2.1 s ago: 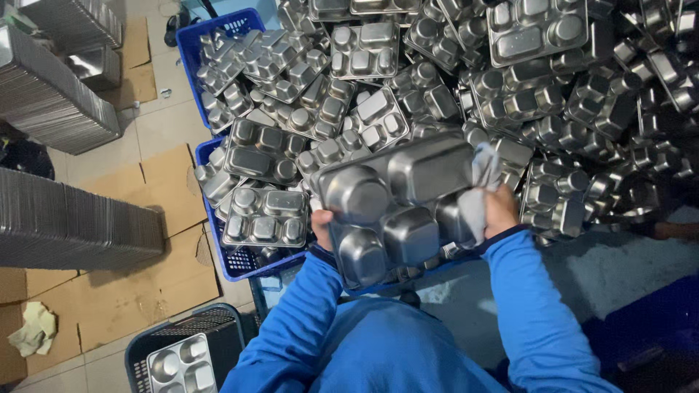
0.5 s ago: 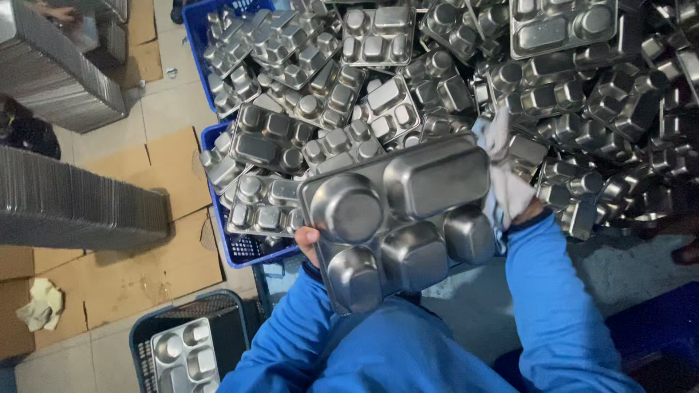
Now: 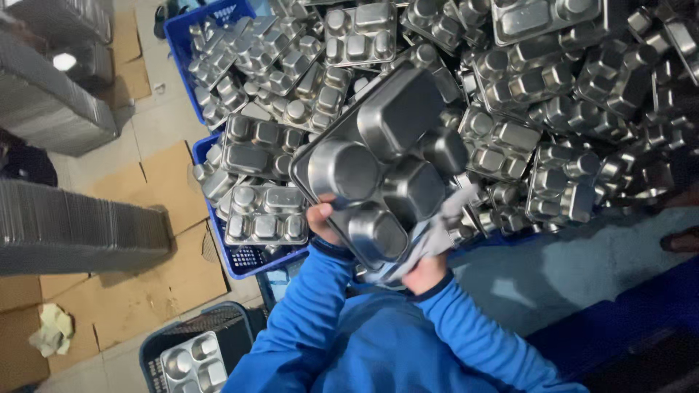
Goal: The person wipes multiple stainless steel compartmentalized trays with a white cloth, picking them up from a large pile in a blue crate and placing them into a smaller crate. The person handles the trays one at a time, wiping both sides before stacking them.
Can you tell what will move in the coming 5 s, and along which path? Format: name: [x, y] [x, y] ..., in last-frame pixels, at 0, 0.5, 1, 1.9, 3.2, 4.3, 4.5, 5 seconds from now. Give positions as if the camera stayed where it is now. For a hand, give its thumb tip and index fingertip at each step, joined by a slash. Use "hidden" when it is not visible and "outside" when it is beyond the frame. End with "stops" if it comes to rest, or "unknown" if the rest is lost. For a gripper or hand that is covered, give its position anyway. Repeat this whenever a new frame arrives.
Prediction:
white cloth: [428, 240] [462, 204] [458, 207] [415, 200] [422, 208] [470, 188] [458, 165] [413, 222]
steel compartment tray: [380, 169] [409, 170] [412, 160] [451, 198] [394, 177] [411, 215] [411, 212] [390, 225]
left hand: [327, 209]/[359, 176] [392, 261]/[432, 202] [346, 187]/[360, 169] [380, 186]/[390, 161] [344, 197]/[352, 156] [358, 221]/[377, 177] [367, 215]/[383, 166] [371, 222]/[385, 179]
right hand: [431, 212]/[407, 199] [459, 203]/[453, 192] [444, 203]/[454, 193] [413, 214]/[426, 188] [434, 194]/[434, 179] [474, 190]/[460, 166] [454, 203]/[444, 181] [415, 219]/[404, 212]

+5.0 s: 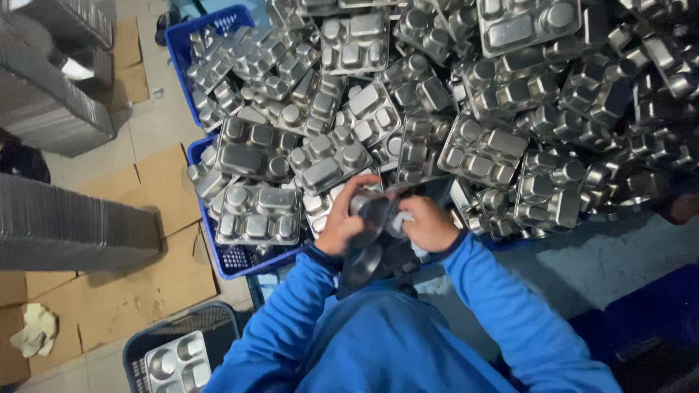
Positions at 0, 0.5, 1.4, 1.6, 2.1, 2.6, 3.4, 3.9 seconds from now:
white cloth: [404, 226] [508, 131] [303, 286] [288, 325] [241, 352] [268, 258] [379, 179] [362, 173]
steel compartment tray: [382, 229] [383, 218] [292, 321] [271, 328] [193, 341] stops
steel compartment tray: [329, 159] [329, 159] [329, 159] [329, 159] [329, 159] [329, 159] [329, 159] [335, 119]
left hand: [361, 225]/[375, 183] [315, 214]/[319, 175] [181, 358]/[173, 363] [228, 390]/[234, 386] outside [258, 272]/[271, 266] [359, 177]/[345, 166] [342, 154]/[326, 129]
right hand: [405, 223]/[395, 216] [496, 172]/[509, 144] [291, 291]/[293, 283] [265, 320]/[270, 314] [230, 351]/[233, 339] [275, 268]/[273, 249] [385, 187]/[381, 182] [367, 175]/[362, 173]

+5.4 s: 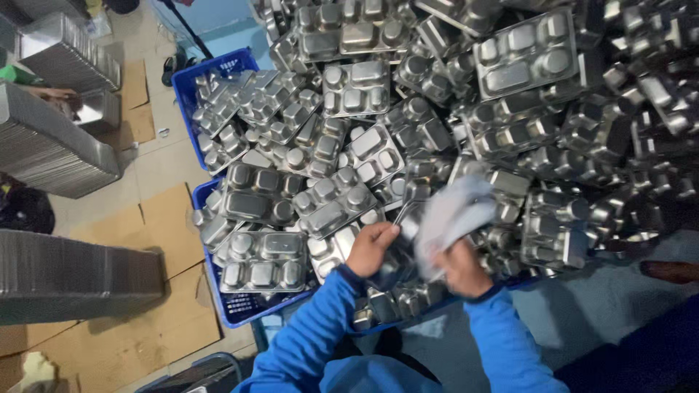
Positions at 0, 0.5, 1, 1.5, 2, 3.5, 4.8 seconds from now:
white cloth: [453, 218] [472, 282] [481, 292] [363, 342] [363, 319] [436, 263] [411, 300]
steel compartment tray: [404, 240] [426, 306] [429, 232] [383, 231] [334, 238] [372, 273] [334, 313]
left hand: [397, 228]/[398, 238] [433, 264]/[459, 273] [483, 377]/[464, 263] [348, 320]/[356, 232] [256, 313]/[293, 256] [281, 341]/[322, 296] [225, 306]/[251, 266]
right hand: [436, 252]/[440, 223] [454, 329]/[459, 286] [483, 301]/[459, 268] [359, 363]/[369, 313] [351, 343]/[364, 310] [411, 272]/[414, 255] [419, 267]/[403, 263]

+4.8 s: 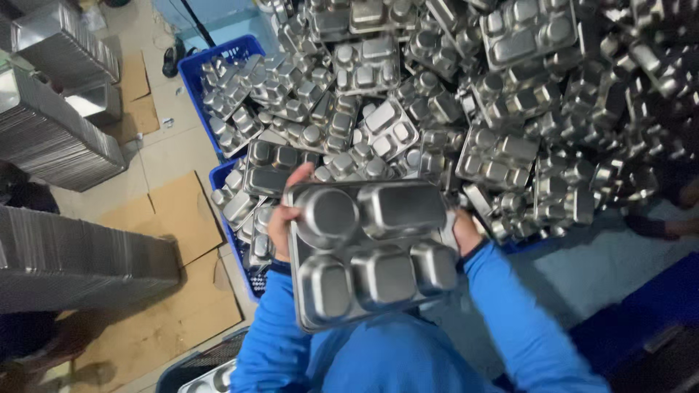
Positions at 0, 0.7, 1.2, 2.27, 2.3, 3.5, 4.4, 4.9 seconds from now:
white cloth: [449, 224] [493, 203] [468, 224] [403, 203] [396, 202] [447, 153] [419, 170] [396, 168]
steel compartment tray: [371, 251] [446, 161] [451, 171] [429, 176] [429, 179] [395, 197] [423, 200] [412, 196]
left hand: [298, 212]/[313, 181] [379, 157]/[396, 156] [447, 217]/[455, 201] [377, 173]/[387, 153] [376, 177]/[388, 155] [342, 187]/[362, 172] [376, 184]/[389, 172] [385, 172]/[395, 165]
right hand: [455, 191]/[439, 190] [489, 193]/[477, 183] [484, 196]/[478, 193] [374, 220]/[374, 207] [372, 219]/[375, 204] [418, 173]/[458, 141] [416, 170]/[428, 159] [373, 186]/[385, 163]

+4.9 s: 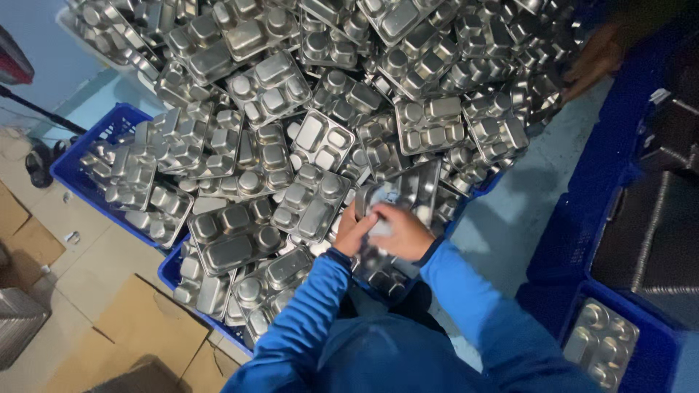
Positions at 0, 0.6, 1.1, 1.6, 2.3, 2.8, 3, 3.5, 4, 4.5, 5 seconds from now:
white cloth: [384, 207] [546, 157] [486, 181] [406, 279] outside outside [340, 385] [381, 275] [407, 214] [390, 209] [367, 193]
steel compartment tray: [399, 213] [409, 186] [412, 186] [359, 317] outside outside outside outside outside outside hidden
steel compartment tray: [310, 203] [310, 203] [310, 203] [310, 203] [310, 203] [310, 203] [310, 203] [310, 203] [310, 203] [310, 203] [302, 155]
left hand: [373, 213]/[378, 199] [335, 197]/[351, 191] [342, 246]/[346, 226] [373, 380]/[352, 364] outside outside outside [381, 278]/[373, 269] [430, 240]/[415, 212] [376, 207]/[348, 189] [328, 182]/[301, 162]
right hand: [371, 235]/[370, 205] [517, 180]/[521, 161] [467, 198]/[473, 185] [390, 277]/[388, 278] outside outside [343, 377]/[332, 376] [409, 241]/[405, 237] [424, 202]/[405, 211] [408, 199]/[394, 200] [385, 185]/[375, 186]

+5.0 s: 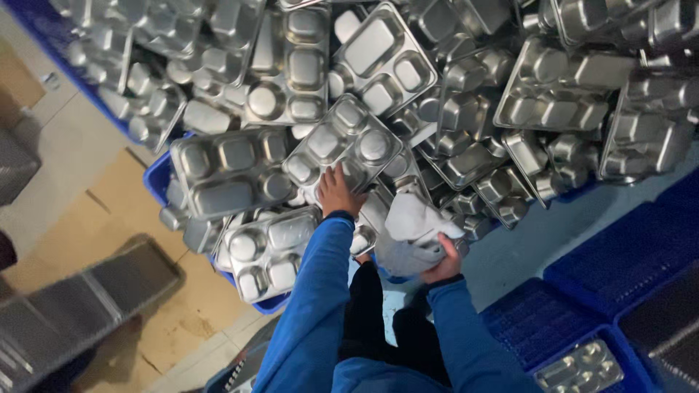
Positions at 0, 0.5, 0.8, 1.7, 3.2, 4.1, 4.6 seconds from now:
white cloth: [415, 233] [423, 233] [526, 241] outside outside outside outside
steel compartment tray: [342, 151] [355, 144] [461, 182] [573, 291] [670, 371] [608, 345] [599, 326]
left hand: [367, 198]/[337, 162] [378, 190]/[359, 150] [454, 267]/[456, 209] [618, 347]/[611, 319] outside outside/[567, 359] [497, 388]/[555, 343]
right hand: [443, 232]/[428, 225] [455, 233]/[446, 222] [503, 242]/[513, 230] outside outside outside outside

